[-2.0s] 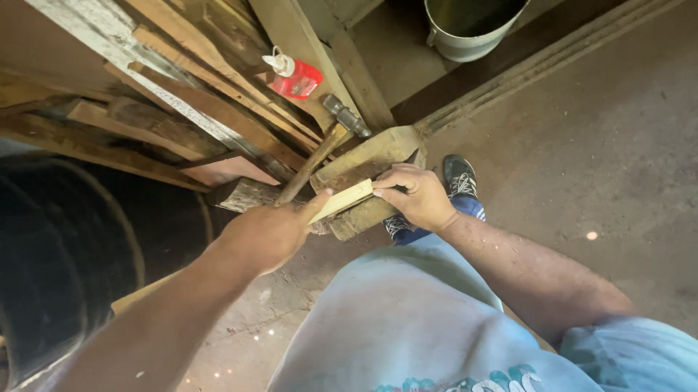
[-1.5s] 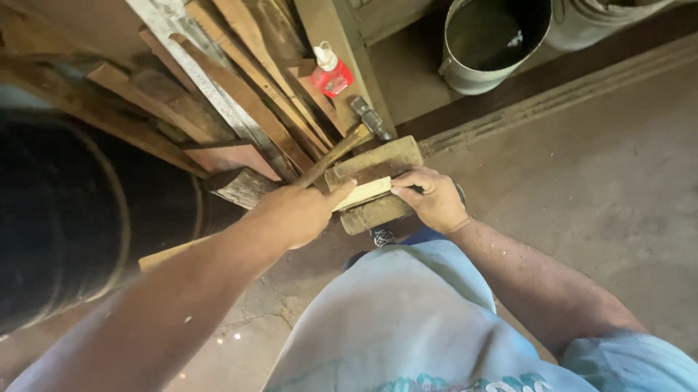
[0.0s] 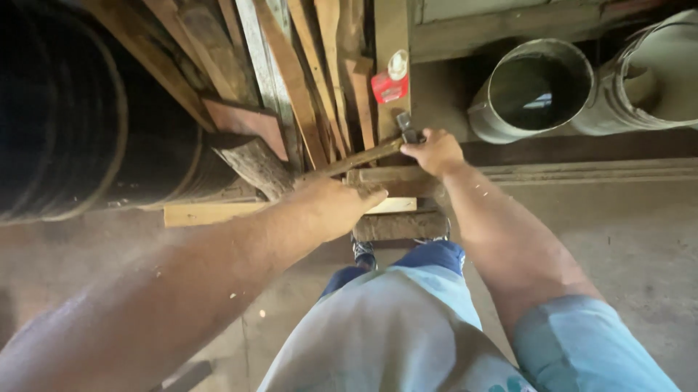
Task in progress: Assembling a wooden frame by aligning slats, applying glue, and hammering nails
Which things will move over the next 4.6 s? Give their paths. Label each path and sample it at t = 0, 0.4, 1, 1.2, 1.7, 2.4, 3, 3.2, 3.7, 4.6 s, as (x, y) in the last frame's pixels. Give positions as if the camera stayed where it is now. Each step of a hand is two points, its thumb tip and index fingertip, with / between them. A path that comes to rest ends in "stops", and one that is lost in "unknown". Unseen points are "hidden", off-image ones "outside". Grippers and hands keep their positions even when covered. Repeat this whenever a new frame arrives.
ball-peen hammer with wooden handle: (373, 152) (405, 146) (550, 231) (609, 266) (537, 355) (481, 265) (471, 257) (490, 250) (467, 251) (494, 242)
left hand: (351, 204)/(381, 200) (352, 205)/(378, 199) (349, 207)/(384, 196) (349, 216)/(386, 201) (355, 226)/(363, 220) (351, 219)/(388, 203) (355, 216)/(386, 202) (354, 214)/(388, 202) stops
right hand: (398, 152)/(416, 147) (434, 140)/(443, 131) unknown

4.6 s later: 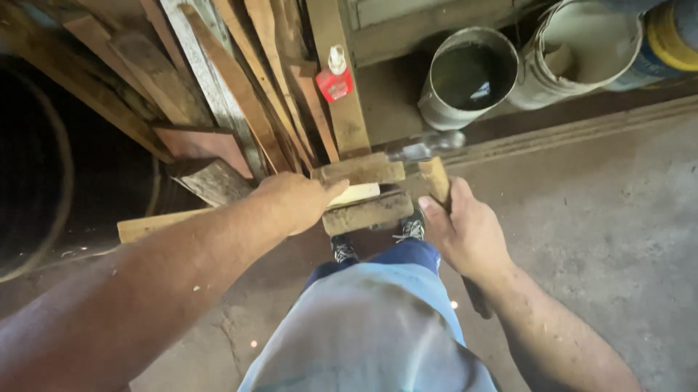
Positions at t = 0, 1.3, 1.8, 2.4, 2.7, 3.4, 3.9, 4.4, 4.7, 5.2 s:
ball-peen hammer with wooden handle: (445, 201) (428, 221) (444, 214) (449, 236) (440, 239) (367, 241) (349, 235) (365, 226) (356, 228) (356, 226)
left hand: (314, 198)/(342, 183) (321, 197)/(337, 185) (311, 198)/(343, 179) (308, 204)/(340, 176) (307, 205)/(331, 175) (118, 243)/(124, 157) (177, 248)/(176, 200) (181, 236)/(180, 209) stops
right hand: (421, 204)/(444, 208) (412, 217)/(429, 222) (427, 219)/(439, 211) (433, 242)/(445, 207) (420, 246)/(437, 214) (368, 276)/(372, 226) (350, 265)/(354, 221) (362, 256)/(367, 214) (360, 257)/(361, 218) (359, 256)/(361, 216)

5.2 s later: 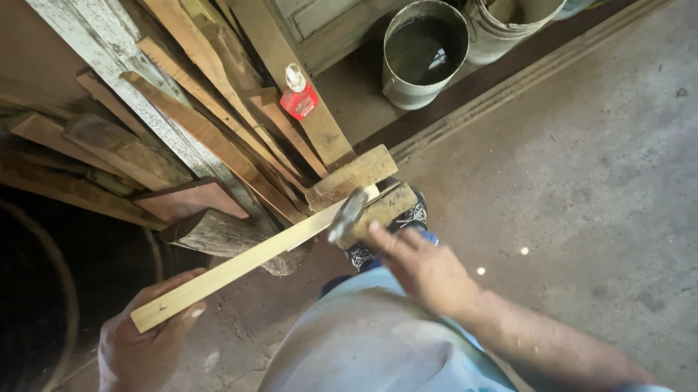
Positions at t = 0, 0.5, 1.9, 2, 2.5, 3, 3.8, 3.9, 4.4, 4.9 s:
ball-peen hammer with wooden handle: (371, 234) (379, 229) (430, 218) (431, 214) (427, 211) (439, 202) (448, 197) (431, 209) (431, 212) (449, 197)
right hand: (384, 262)/(373, 223) (390, 261)/(378, 222) (432, 239)/(447, 242) (429, 233)/(438, 235) (425, 227)/(435, 232) (432, 223)/(443, 228) (442, 221)/(455, 221) (435, 229)/(449, 230) (433, 235)/(443, 226) (445, 219)/(458, 214)

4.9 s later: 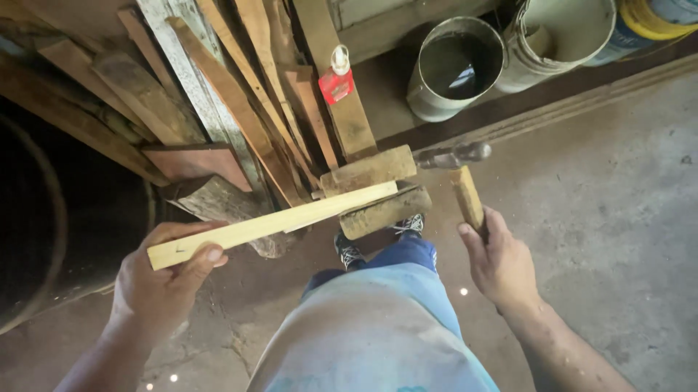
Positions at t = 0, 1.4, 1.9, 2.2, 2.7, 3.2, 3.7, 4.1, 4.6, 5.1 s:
ball-peen hammer with wooden handle: (471, 207) (439, 219) (450, 218) (437, 220) (444, 218) (463, 213) (452, 212) (446, 219) (474, 219) (496, 238)
left hand: (217, 246)/(218, 230) (218, 246)/(218, 231) (219, 248)/(219, 235) (219, 246)/(218, 232) (217, 249)/(218, 236) (219, 249)/(219, 236) (220, 247)/(221, 235) (219, 249)/(221, 237) (219, 249)/(216, 236) (227, 268)/(199, 221)
right hand: (464, 226)/(475, 225) (440, 241)/(456, 249) (446, 239)/(451, 230) (442, 240)/(448, 237) (442, 237)/(446, 232) (457, 229)/(457, 230) (447, 227)/(450, 236) (444, 232)/(452, 246) (467, 227)/(472, 246) (489, 246)/(492, 268)

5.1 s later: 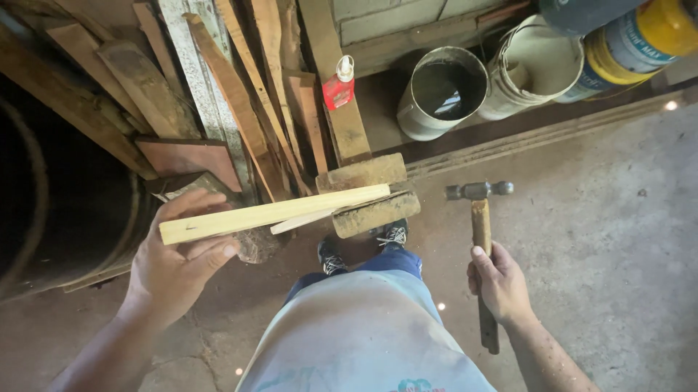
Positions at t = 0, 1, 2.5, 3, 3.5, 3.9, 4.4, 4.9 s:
ball-peen hammer with wooden handle: (482, 240) (366, 321) outside outside outside (328, 357) (422, 280) (448, 219)
left hand: (234, 246)/(211, 199) (247, 360)/(251, 316) outside outside outside outside/(299, 390) (425, 301)/(393, 270) (225, 257)/(147, 212)
right hand: (475, 246)/(477, 267) (386, 340)/(386, 311) (482, 328)/(472, 300) (445, 334)/(443, 319) (389, 258)/(389, 225) (391, 222)/(381, 196) (447, 288)/(445, 273) (451, 258)/(464, 260)

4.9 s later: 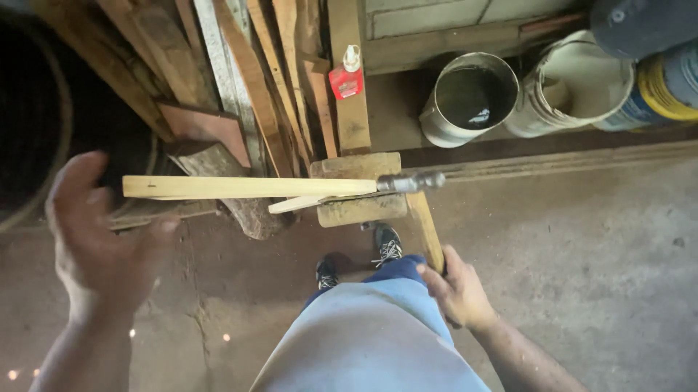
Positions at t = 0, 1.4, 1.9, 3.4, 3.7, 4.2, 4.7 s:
ball-peen hammer with wooden handle: (426, 226) (407, 229) (413, 226) (414, 224) (433, 220) (429, 234) (436, 244)
left hand: (172, 220)/(94, 162) (197, 187)/(188, 184) (195, 175)/(187, 183) (193, 176)/(188, 186) (194, 176)/(187, 186) (196, 177)/(189, 181) (193, 185)/(182, 171)
right hand: (421, 266)/(436, 271) (399, 262)/(411, 271) (402, 260)/(413, 267) (404, 260)/(411, 267) (420, 254)/(428, 262) (417, 264)/(416, 264) (422, 271)/(420, 268)

